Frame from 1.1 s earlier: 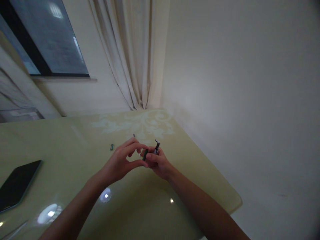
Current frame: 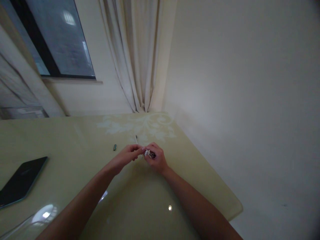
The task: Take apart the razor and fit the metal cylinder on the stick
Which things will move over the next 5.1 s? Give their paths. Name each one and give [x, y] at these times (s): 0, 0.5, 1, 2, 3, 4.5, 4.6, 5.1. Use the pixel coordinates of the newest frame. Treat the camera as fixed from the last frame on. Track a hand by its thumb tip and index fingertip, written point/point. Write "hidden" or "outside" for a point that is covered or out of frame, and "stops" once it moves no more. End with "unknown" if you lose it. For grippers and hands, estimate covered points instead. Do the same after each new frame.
black and silver razor handle: [151, 154] [149, 157] [149, 157] [150, 158] [146, 150] stops
left hand: [147, 149]/[144, 154] [146, 152]/[141, 158] [145, 151]/[139, 156] [146, 149]/[144, 152] [138, 145]/[143, 139] [142, 151]/[145, 143] stops
right hand: [144, 154]/[142, 151] [143, 160]/[142, 156] [144, 161]/[139, 155] [145, 153]/[142, 149] [148, 148]/[144, 154] [146, 151]/[142, 158] [146, 151]/[142, 159] [146, 151]/[144, 161]

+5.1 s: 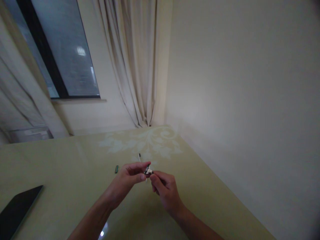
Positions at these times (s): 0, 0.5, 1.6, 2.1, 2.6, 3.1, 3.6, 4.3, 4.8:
black and silver razor handle: [151, 173] [150, 174] [149, 174] [149, 174] [151, 172] [152, 172] [152, 172] [170, 154] [175, 157]
green razor cartridge: [147, 169] [145, 170] [144, 171] [143, 171] [141, 166] [142, 167] [142, 167] [165, 149] [171, 152]
left hand: [147, 176]/[149, 164] [145, 177]/[148, 164] [143, 179]/[146, 166] [144, 180]/[146, 166] [144, 174]/[146, 161] [144, 174]/[147, 160] [144, 174]/[147, 161] [143, 174]/[148, 172] [141, 182]/[150, 182]
right hand: [150, 174]/[148, 186] [150, 175]/[144, 181] [148, 176]/[146, 188] [148, 177]/[145, 184] [150, 175]/[145, 177] [152, 173]/[146, 177] [152, 173]/[147, 176] [170, 154]/[166, 156] [174, 157]/[173, 158]

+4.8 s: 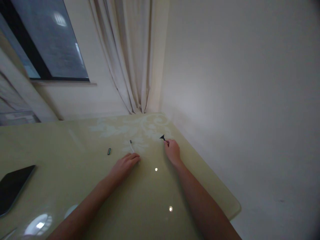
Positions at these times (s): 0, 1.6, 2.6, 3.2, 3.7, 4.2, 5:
green razor cartridge: [109, 151] hidden [125, 143] [129, 151] [127, 147] [117, 138] [117, 139]
white toothbrush with dark bristles: [133, 149] [153, 148] [128, 131] [130, 133] [127, 134] [127, 134] [126, 139]
right hand: [165, 141]/[164, 143] [145, 147]/[145, 154] [126, 141]/[126, 147] [126, 146]/[129, 150] [124, 143]/[124, 148] [136, 135]/[136, 139] [136, 138]/[135, 138]

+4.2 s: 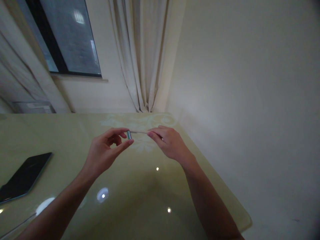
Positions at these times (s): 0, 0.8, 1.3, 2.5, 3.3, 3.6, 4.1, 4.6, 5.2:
green razor cartridge: [129, 135] [128, 136] [129, 138] [128, 136] [129, 136] [128, 136] [131, 139] [134, 142] [133, 140]
white toothbrush with dark bristles: [145, 133] [142, 138] [145, 134] [145, 137] [145, 137] [144, 138] [148, 134] [148, 139] [148, 139]
left hand: [131, 140]/[127, 131] [130, 142]/[127, 132] [131, 144]/[127, 133] [130, 142]/[127, 132] [131, 142]/[129, 132] [130, 143]/[128, 132] [132, 144]/[129, 134] [135, 146]/[132, 136] [135, 145]/[132, 136]
right hand: [147, 134]/[146, 138] [147, 137]/[145, 136] [147, 134]/[146, 132] [149, 136]/[146, 134] [149, 135]/[145, 134] [149, 136]/[145, 135] [150, 135]/[147, 136] [149, 140]/[151, 148] [149, 141]/[153, 150]

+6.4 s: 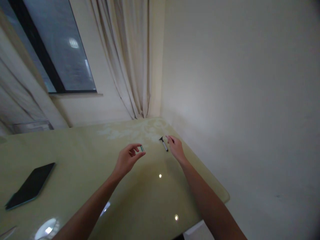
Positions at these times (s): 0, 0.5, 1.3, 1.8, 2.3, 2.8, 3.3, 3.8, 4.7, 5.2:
green razor cartridge: [142, 149] [157, 144] [158, 144] stops
left hand: [144, 151]/[141, 146] [158, 147]/[155, 144] [159, 147]/[156, 144] [159, 147]/[156, 144] [158, 146]/[156, 143] [158, 146]/[157, 143] [159, 146]/[157, 143] [159, 146]/[156, 144] [135, 170]/[123, 175] [131, 167]/[120, 174]
right hand: [168, 136]/[165, 139] [173, 143]/[170, 139] [175, 149]/[171, 143] [172, 148]/[171, 141] [173, 147]/[171, 142] [171, 147]/[171, 142] [171, 147]/[170, 142] [172, 144]/[172, 140] [164, 148]/[165, 146] [163, 147]/[159, 144]

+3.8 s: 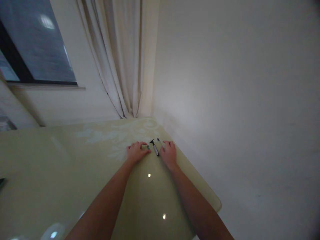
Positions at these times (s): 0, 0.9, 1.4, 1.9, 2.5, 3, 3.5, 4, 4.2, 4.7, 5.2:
black and silver razor handle: [155, 148] [155, 148] [155, 148] [155, 148] [155, 148] [154, 145] [134, 146] [111, 152] [108, 154] [107, 158] [107, 158]
green razor cartridge: [151, 141] [151, 141] [151, 141] [151, 141] [151, 141] [151, 141] [129, 142] [110, 147] [107, 149] stops
green razor cartridge: [149, 147] [149, 147] [149, 147] [120, 153] [98, 161] stops
white toothbrush with dark bristles: [162, 145] [162, 145] [162, 145] [162, 145] [162, 145] [163, 146] [163, 145] [160, 145] [160, 146] [140, 149] [119, 154]
left hand: [149, 149]/[146, 146] [120, 179]/[105, 186] [116, 176]/[101, 186] [116, 176]/[103, 186] [114, 176]/[105, 186] [156, 155]/[160, 152] [136, 156]/[140, 157] [107, 164]/[116, 163] [106, 165]/[116, 162] [98, 166]/[97, 155] [103, 164]/[102, 155]
right hand: [163, 147]/[163, 142] [155, 150]/[155, 148] [153, 150]/[149, 146] [125, 156]/[123, 151] [121, 151]/[121, 143] [163, 147]/[164, 144] [163, 147]/[163, 146] [163, 146]/[163, 145] [163, 147]/[163, 146] [145, 150]/[144, 149] [124, 155]/[123, 154]

